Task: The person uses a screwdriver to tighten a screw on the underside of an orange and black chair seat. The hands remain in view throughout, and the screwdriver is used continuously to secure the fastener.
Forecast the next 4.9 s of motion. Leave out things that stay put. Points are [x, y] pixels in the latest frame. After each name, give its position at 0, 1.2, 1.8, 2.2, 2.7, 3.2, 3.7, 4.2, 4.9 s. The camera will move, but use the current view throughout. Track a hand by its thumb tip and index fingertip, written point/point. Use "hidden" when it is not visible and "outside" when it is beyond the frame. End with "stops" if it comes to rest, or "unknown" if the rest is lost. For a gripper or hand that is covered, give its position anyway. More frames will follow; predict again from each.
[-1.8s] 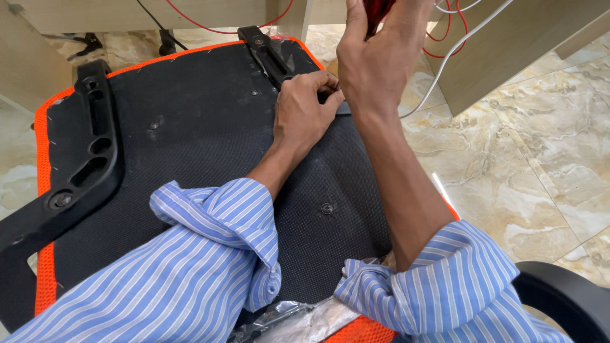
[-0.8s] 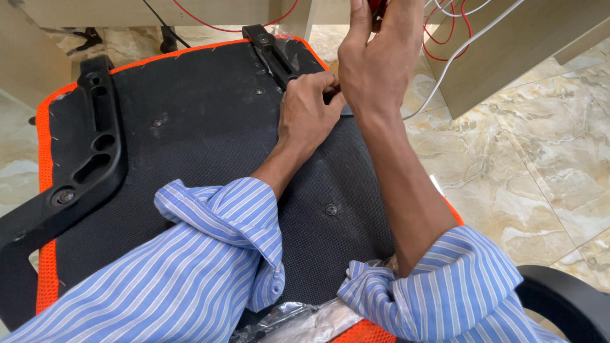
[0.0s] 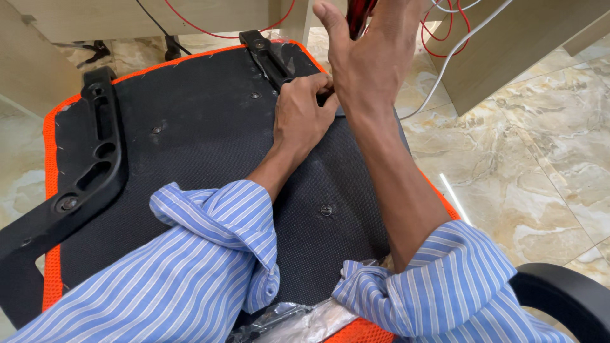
red and black screwdriver: [358, 19] [370, 15] [367, 15] [362, 12] [367, 17] [367, 22] [360, 25] [366, 25] [356, 23]
right hand: [325, 9]/outside outside outside outside outside [337, 4]/outside [328, 3]/[375, 3] [331, 6]/outside [322, 5]/outside

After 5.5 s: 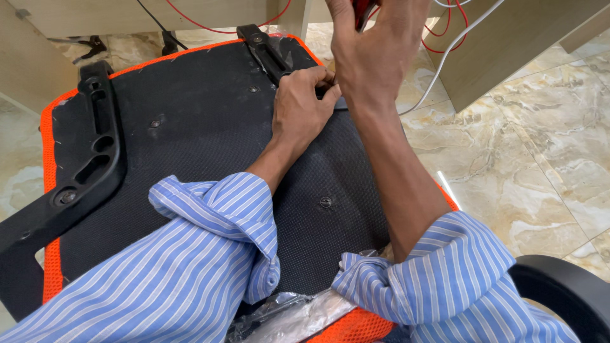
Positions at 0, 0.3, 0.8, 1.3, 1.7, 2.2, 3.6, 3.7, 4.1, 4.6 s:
red and black screwdriver: [362, 15] [374, 15] [371, 16] [374, 12] [372, 11] [373, 11] [364, 22] [369, 22] [355, 26] [353, 19]
right hand: outside outside outside/[364, 4] outside outside outside outside [353, 1]/[370, 15] [334, 4]/[357, 14] [335, 17]/outside

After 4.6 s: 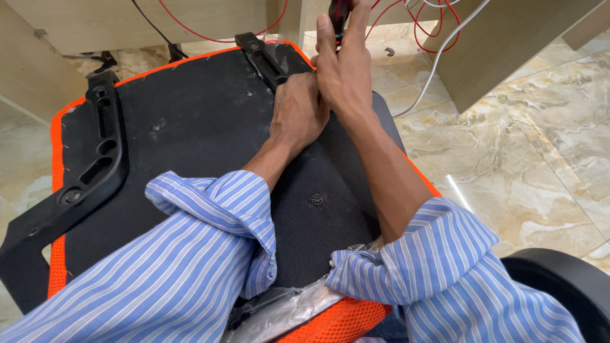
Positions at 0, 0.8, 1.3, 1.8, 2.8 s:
red and black screwdriver: [338, 21] [310, 52] [295, 55] [274, 62] [224, 40]
orange and black chair seat with armrests: [227, 162] [227, 162] [224, 167] [230, 176] [200, 182]
left hand: [328, 88]/[324, 90] [318, 114]/[318, 94] [300, 108]/[310, 96] [161, 117]/[146, 94] [52, 174]/[10, 166]
right hand: [321, 20]/[349, 2] [309, 70]/[329, 70] [295, 73]/[315, 74] [277, 81]/[301, 67] [227, 60]/[253, 45]

